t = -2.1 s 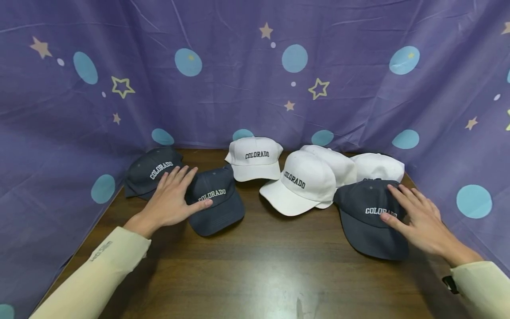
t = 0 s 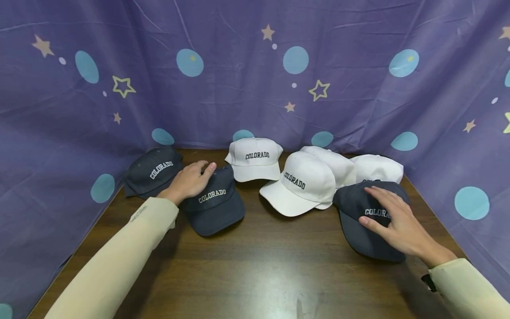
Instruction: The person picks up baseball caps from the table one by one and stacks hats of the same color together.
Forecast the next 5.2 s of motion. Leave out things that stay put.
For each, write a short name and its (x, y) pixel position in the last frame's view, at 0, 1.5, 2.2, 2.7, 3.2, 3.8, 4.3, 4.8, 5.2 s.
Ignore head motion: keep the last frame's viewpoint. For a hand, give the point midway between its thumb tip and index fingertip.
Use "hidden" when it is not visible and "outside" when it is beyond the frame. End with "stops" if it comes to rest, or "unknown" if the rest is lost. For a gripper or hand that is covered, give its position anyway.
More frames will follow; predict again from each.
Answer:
dark navy baseball cap: (213, 199) (214, 205) (217, 212) (220, 222) (226, 236) (234, 253) stops
left hand: (205, 162) (206, 172) (217, 175) (224, 183) (233, 197) (241, 212) (242, 212) (241, 206) (234, 198)

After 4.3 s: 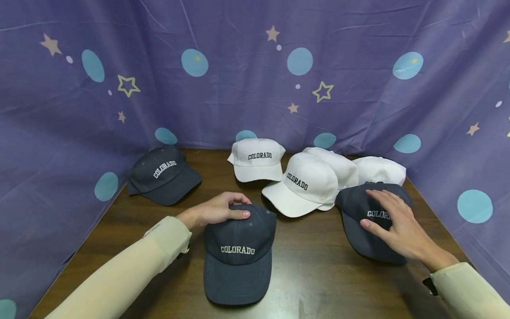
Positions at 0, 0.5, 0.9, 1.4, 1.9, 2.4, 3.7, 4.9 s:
left hand: (245, 212) (244, 206) (237, 198) (222, 188) (212, 188) (206, 189) (200, 196) (202, 197)

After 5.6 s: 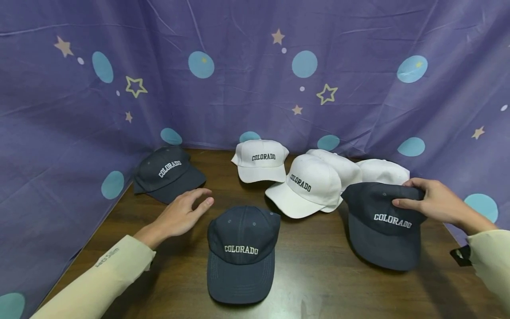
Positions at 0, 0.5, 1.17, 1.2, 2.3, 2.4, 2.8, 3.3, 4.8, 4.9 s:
dark navy baseball cap: (384, 224) (375, 226) (352, 229) (350, 229) (308, 233) (305, 234) (292, 237) (275, 239) (244, 246) (242, 247)
right hand: (392, 198) (385, 198) (362, 202) (361, 202) (321, 202) (318, 202) (304, 204) (285, 207) (248, 215) (248, 216)

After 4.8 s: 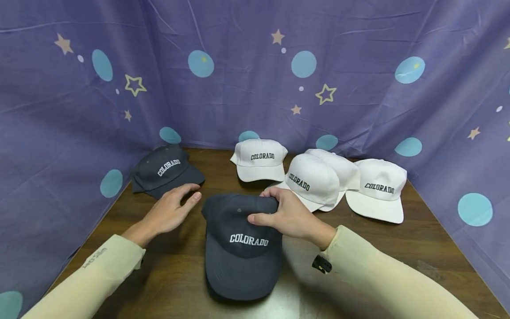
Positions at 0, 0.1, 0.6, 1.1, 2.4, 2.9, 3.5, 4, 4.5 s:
dark navy baseball cap: (243, 244) (241, 245) (239, 254) stops
right hand: (248, 213) (247, 215) (247, 216) (249, 219) (270, 198) (283, 198) (297, 201) (309, 205) (322, 207)

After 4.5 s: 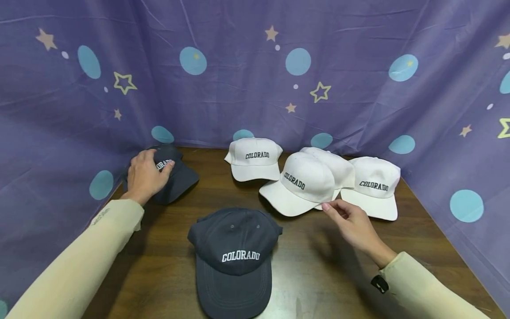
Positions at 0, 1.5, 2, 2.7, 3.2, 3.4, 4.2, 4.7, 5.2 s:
dark navy baseball cap: (163, 174) (170, 175) (174, 177) (180, 174) (181, 170) (187, 166) (207, 156) (223, 177) (230, 207)
left hand: (157, 155) (146, 163) (148, 165) (163, 153) (165, 142) (169, 138) (181, 125) (204, 138) (225, 165)
right hand: (317, 206) (324, 207) (326, 207) stops

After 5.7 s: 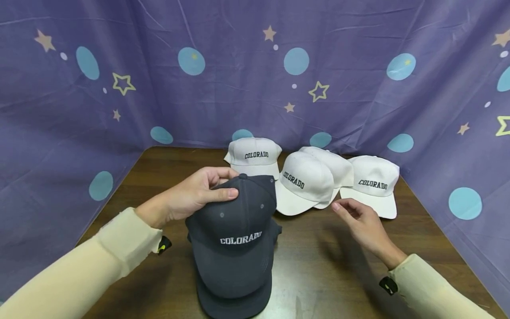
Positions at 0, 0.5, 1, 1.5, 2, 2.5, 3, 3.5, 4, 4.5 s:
dark navy baseball cap: (234, 234) (237, 248) (237, 259) (235, 253) (234, 256) (234, 261) (233, 261) (228, 256) stops
left hand: (235, 191) (232, 208) (232, 220) (229, 207) (227, 201) (232, 206) (253, 226) (241, 223) (240, 226) (238, 222)

